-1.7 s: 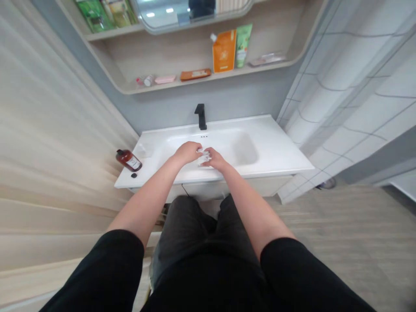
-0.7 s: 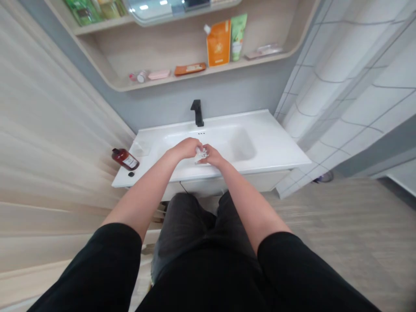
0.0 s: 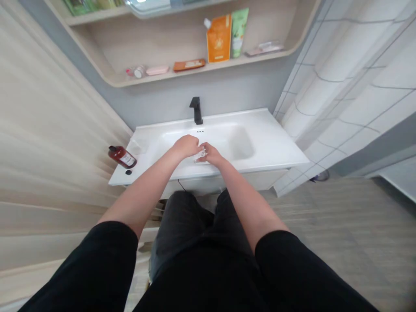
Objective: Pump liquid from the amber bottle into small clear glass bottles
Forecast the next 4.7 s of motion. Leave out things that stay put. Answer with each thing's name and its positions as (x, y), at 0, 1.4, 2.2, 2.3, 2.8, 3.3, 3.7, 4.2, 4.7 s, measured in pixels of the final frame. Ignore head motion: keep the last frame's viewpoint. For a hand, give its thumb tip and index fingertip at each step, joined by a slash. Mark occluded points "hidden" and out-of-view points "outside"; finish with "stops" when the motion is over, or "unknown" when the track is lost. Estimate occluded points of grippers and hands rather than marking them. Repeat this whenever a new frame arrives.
clear square pump bottle: (200, 154) (200, 153) (199, 154) (198, 156) (198, 152) (237, 147) (269, 142) (266, 129) (262, 130)
left hand: (200, 147)/(197, 146) (197, 153)/(202, 147) (197, 153)/(195, 152) (197, 154)/(197, 153) (180, 153)/(177, 149) (182, 161)/(179, 158) (182, 162)/(180, 162) (182, 163)/(181, 166) (181, 163)/(181, 166)

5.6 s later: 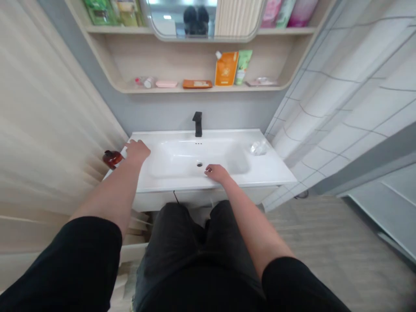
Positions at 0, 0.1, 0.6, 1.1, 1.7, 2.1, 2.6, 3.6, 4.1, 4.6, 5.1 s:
clear square pump bottle: (173, 162) (178, 163) (201, 169) (195, 171) (195, 171) (195, 170) (196, 171) (194, 171) (195, 170) stops
white pump head with tube: (170, 156) (175, 157) (200, 161) (194, 166) (193, 167) (194, 166) (193, 167) (162, 165) (136, 179) (132, 178) (132, 178)
amber bottle with white label: (113, 159) (113, 159) (113, 159) (113, 159) (113, 159) (113, 159) (113, 159) (113, 159) (113, 159) (113, 159) (129, 155)
left hand: (154, 149)/(148, 142) (152, 148)/(146, 144) (197, 164)/(200, 160) (197, 169)/(198, 164) (200, 174)/(194, 166) (200, 174)/(194, 164) (199, 172)/(195, 161) (169, 163)/(164, 162) (141, 180)/(137, 181) (124, 165)/(108, 163) (139, 159)/(124, 154)
right hand: (206, 172)/(205, 171) (206, 172)/(205, 171) (198, 179)/(200, 160) (189, 182)/(194, 167) (190, 182)/(194, 167) (190, 181)/(194, 167) (190, 182)/(194, 167) (189, 180)/(195, 167) (189, 179)/(195, 167) (190, 178)/(196, 167) (191, 176)/(198, 165)

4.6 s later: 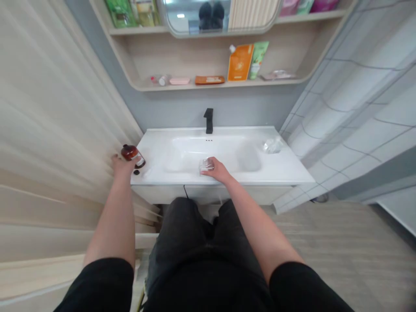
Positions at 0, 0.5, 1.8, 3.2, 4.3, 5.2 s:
amber bottle with white label: (133, 156) (144, 149) (191, 152) (190, 151) (190, 149) (190, 148)
left hand: (139, 159)/(125, 156) (153, 154)/(139, 148) (192, 157)/(197, 146) (192, 156)/(201, 147) (191, 154)/(201, 145) (191, 152)/(200, 144)

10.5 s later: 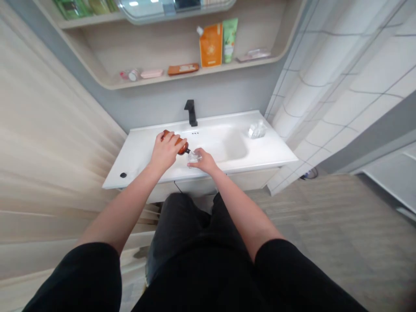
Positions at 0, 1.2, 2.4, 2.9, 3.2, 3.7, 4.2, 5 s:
clear square pump bottle: (194, 159) (194, 158) (194, 158) (195, 157) (195, 157) (195, 157) (200, 180) (202, 193)
white pump head with tube: hidden hidden hidden (132, 172) (132, 172) (133, 172) (167, 180) (195, 190)
amber bottle with white label: (175, 143) (178, 141) (176, 143) (122, 144) (123, 147) (124, 152) stops
left hand: (176, 148)/(186, 141) (182, 146)/(189, 144) (178, 149)/(186, 141) (132, 146)/(118, 142) unknown
right hand: (187, 165)/(194, 154) (187, 166)/(193, 154) (188, 165)/(194, 153) (190, 165)/(196, 153) (191, 165)/(197, 153) (189, 164)/(197, 153) (192, 190)/(200, 174) (190, 207)/(199, 186)

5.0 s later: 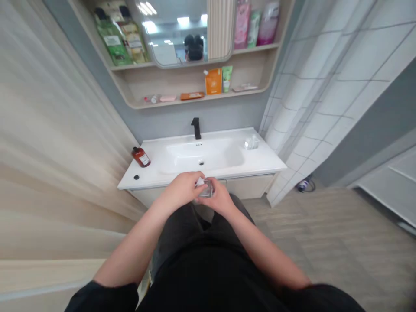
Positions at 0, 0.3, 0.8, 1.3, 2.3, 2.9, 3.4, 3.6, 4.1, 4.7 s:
clear square pump bottle: (205, 189) (205, 190) (203, 192) (203, 192) (204, 189) (202, 195) (220, 182) (250, 160) (257, 148) (254, 148)
white pump head with tube: (200, 182) (201, 186) (197, 188) (197, 187) (201, 185) (199, 189) (221, 177) (253, 156) (260, 144) (258, 143)
left hand: (203, 186)/(204, 184) (196, 190)/(211, 186) (195, 192)/(208, 182) (197, 195)/(199, 173) (201, 192)/(200, 165) (207, 193)/(203, 180) (195, 184)/(195, 168) (177, 171)/(174, 167) (178, 172)/(176, 173) (139, 170)/(134, 166)
right hand: (195, 200)/(202, 184) (196, 201)/(203, 184) (195, 203)/(200, 185) (194, 205)/(199, 186) (197, 203)/(204, 183) (198, 208)/(201, 186) (216, 188)/(222, 175) (243, 163)/(256, 158) (253, 149)/(264, 147) (208, 169)/(209, 166)

